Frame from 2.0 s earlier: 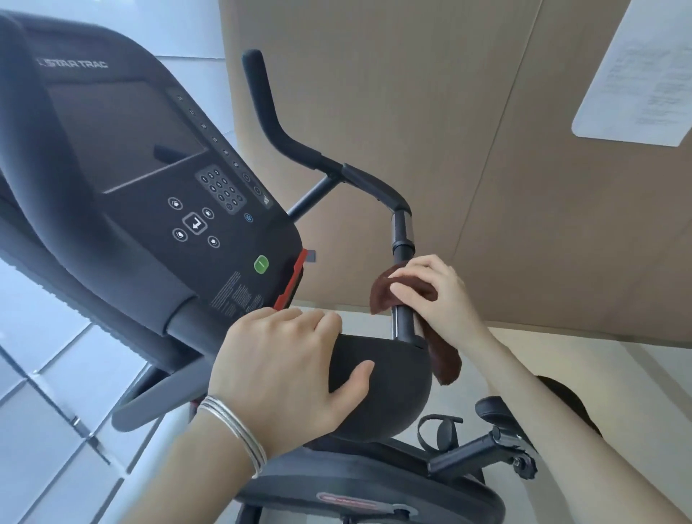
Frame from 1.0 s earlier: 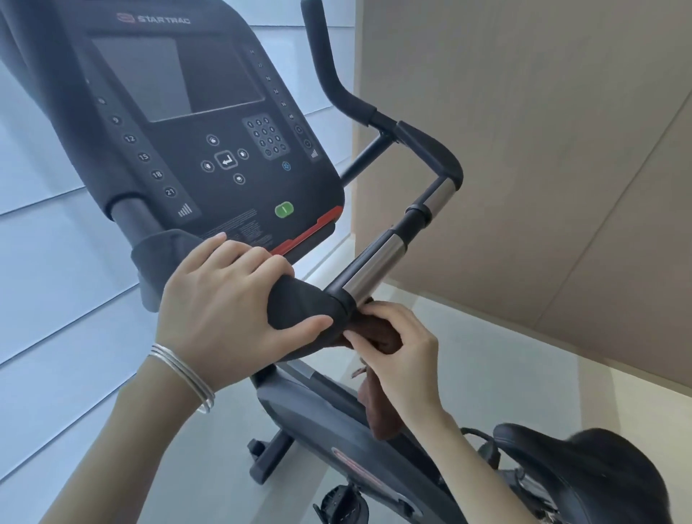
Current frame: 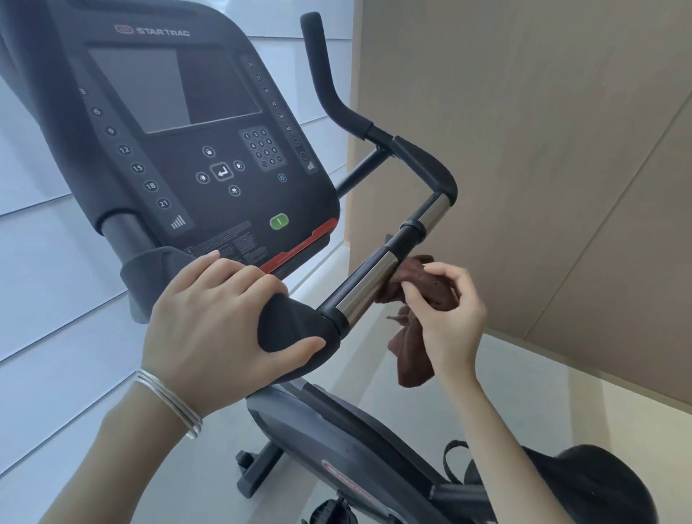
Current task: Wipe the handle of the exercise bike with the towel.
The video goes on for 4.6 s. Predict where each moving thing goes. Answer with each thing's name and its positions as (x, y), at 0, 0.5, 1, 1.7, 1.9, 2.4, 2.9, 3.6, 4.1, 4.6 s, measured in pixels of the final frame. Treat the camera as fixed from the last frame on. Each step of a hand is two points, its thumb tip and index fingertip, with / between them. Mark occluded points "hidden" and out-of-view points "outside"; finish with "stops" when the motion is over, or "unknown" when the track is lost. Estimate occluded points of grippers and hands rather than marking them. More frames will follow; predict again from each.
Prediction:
brown towel: (416, 316) (351, 325) (364, 322) (406, 307) (408, 332) (390, 327) (436, 285) (454, 239) (445, 232) (444, 250)
left hand: (320, 331)/(277, 310) (316, 336)/(269, 316) (314, 337)/(268, 317) (346, 327)/(296, 319) (347, 326)/(300, 318) (353, 323)/(305, 313) (360, 318)/(315, 301) (413, 241)/(395, 226) (410, 239)/(399, 222) (415, 237)/(406, 216)
right hand: (406, 283)/(422, 268) (334, 285)/(331, 272) (361, 292)/(358, 264) (406, 275)/(413, 258) (403, 299)/(408, 284) (386, 279)/(386, 273) (438, 250)/(443, 236) (448, 215)/(446, 198) (427, 202)/(426, 191) (429, 225)/(431, 210)

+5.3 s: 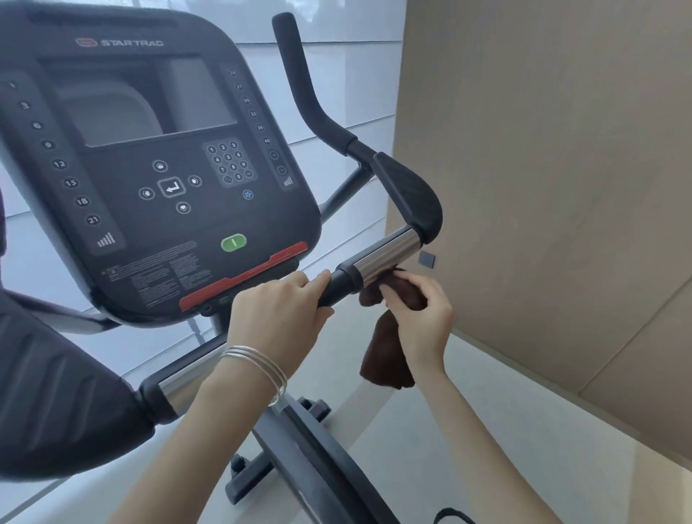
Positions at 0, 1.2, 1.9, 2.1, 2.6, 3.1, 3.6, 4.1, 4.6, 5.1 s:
brown towel: (389, 326) (324, 318) (338, 411) (398, 475) outside hidden outside outside (639, 285) (550, 251)
left hand: (336, 291)/(334, 259) (179, 395)/(154, 392) (189, 405)/(146, 386) (194, 410)/(178, 345) outside unknown
right hand: (385, 286)/(395, 273) (300, 276)/(312, 260) (329, 353)/(336, 335) (384, 407)/(393, 383) outside unknown

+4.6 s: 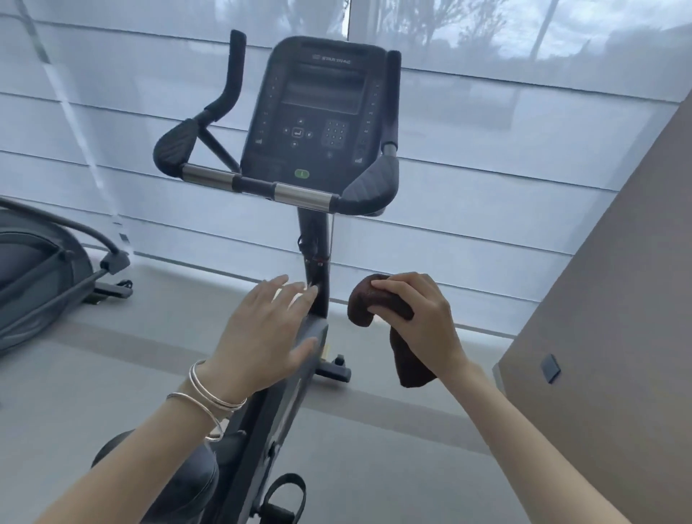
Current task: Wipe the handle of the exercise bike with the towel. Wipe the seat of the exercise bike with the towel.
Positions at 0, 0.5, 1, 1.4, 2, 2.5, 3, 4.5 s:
brown towel: (395, 324) (372, 253) (346, 205) (342, 201) (329, 192) (324, 193) (331, 203) (192, 479)
left hand: (309, 345)/(304, 294) (305, 272)/(299, 227) (267, 200)/(266, 167) (265, 206)/(269, 188) (268, 203)/(266, 191) (269, 201)/(267, 192) (274, 192)/(273, 188) (107, 487)/(112, 421)
right hand: (375, 302)/(379, 281) (354, 236)/(357, 219) (321, 192)/(322, 183) (320, 197)/(314, 186) (295, 178)/(296, 177) (290, 181)/(289, 176) (306, 194)/(305, 184) (180, 456)/(187, 432)

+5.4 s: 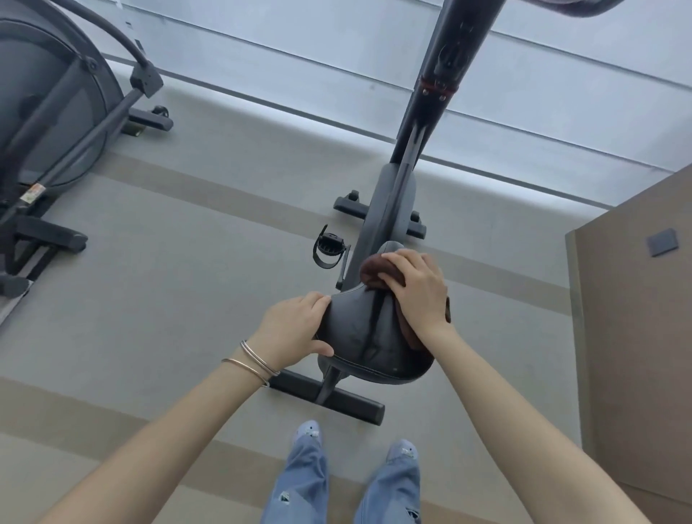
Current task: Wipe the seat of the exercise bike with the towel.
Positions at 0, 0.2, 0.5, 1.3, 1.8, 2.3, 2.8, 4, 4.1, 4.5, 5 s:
brown towel: (400, 294) (395, 313) (395, 327) (386, 347) (406, 377) (411, 367) (412, 372) (381, 370) (398, 376) (401, 353) (415, 274)
left hand: (338, 342)/(333, 288) (338, 343)/(331, 288) (321, 344)/(311, 288) (310, 358)/(303, 290) (358, 365)/(351, 282) (356, 369)/(353, 289) (357, 365)/(352, 284) (334, 354)/(333, 298) (334, 355)/(332, 297) (355, 364)/(342, 293) (377, 362)/(339, 298)
right hand: (384, 272)/(385, 259) (377, 290)/(381, 276) (367, 297)/(372, 285) (355, 352)/(358, 342) (396, 353)/(406, 341) (403, 340)/(410, 328) (404, 348)/(411, 336) (368, 360)/(371, 347) (385, 374)/(388, 361) (395, 327)/(401, 315) (397, 246)/(398, 238)

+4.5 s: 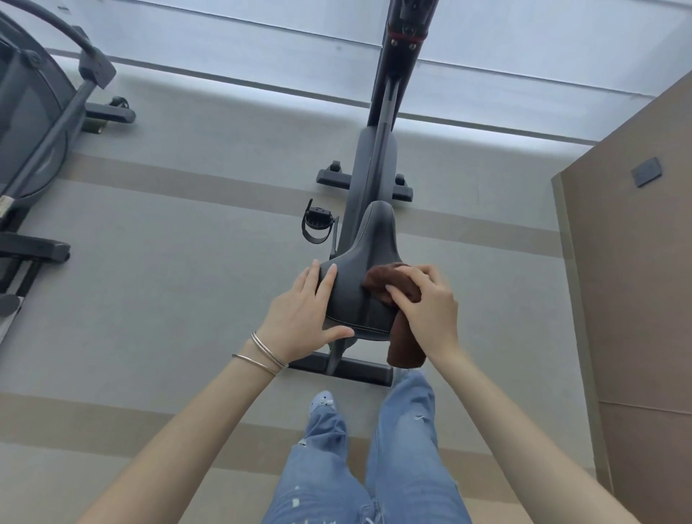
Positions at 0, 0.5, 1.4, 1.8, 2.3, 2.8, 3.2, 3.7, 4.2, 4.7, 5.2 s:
brown towel: (398, 309) (404, 231) (416, 241) (425, 271) (439, 271) (386, 249) (397, 244) (386, 236) (385, 229) (405, 233) (397, 229)
left hand: (354, 325)/(332, 258) (376, 321)/(330, 265) (388, 320)/(325, 285) stops
right hand: (389, 285)/(393, 272) (382, 206)/(382, 197) (396, 226)/(391, 218) (406, 256)/(401, 248) (413, 263)/(408, 257) (370, 209)/(374, 191) (409, 273)/(393, 266) (369, 239)/(358, 226) (399, 253)/(377, 242) (389, 216)/(375, 205) (378, 226)/(374, 199)

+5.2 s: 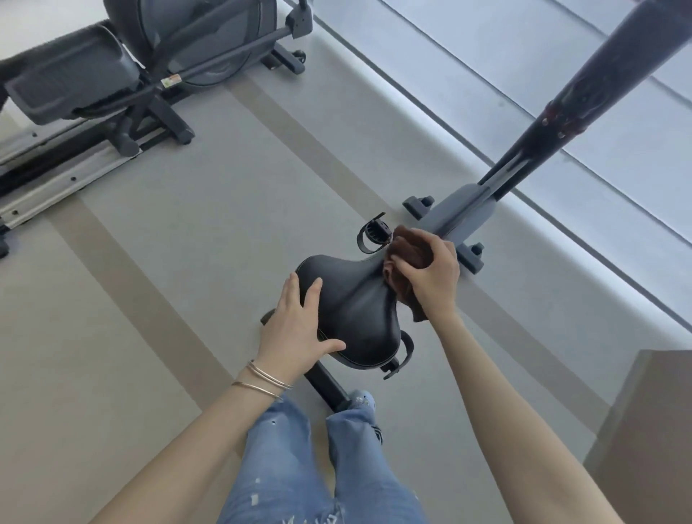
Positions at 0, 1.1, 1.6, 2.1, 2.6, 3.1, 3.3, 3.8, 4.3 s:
brown towel: (409, 270) (355, 337) (347, 304) (347, 351) (354, 337) (407, 261) (427, 264) (426, 330) (263, 459)
left hand: (346, 339)/(316, 272) (295, 310)/(306, 263) (282, 308)/(291, 256) (305, 317)/(315, 253) (313, 323)/(316, 254) (317, 324)/(316, 253) (318, 321)/(313, 255) (340, 364)/(316, 307) (208, 521)/(153, 481)
right hand: (394, 256)/(407, 231) (333, 309)/(348, 297) (308, 252)/(323, 245) (323, 329)/(339, 318) (348, 315)/(364, 308) (398, 221)/(412, 218) (414, 229)/(427, 225) (398, 311)/(401, 289) (224, 473)/(221, 438)

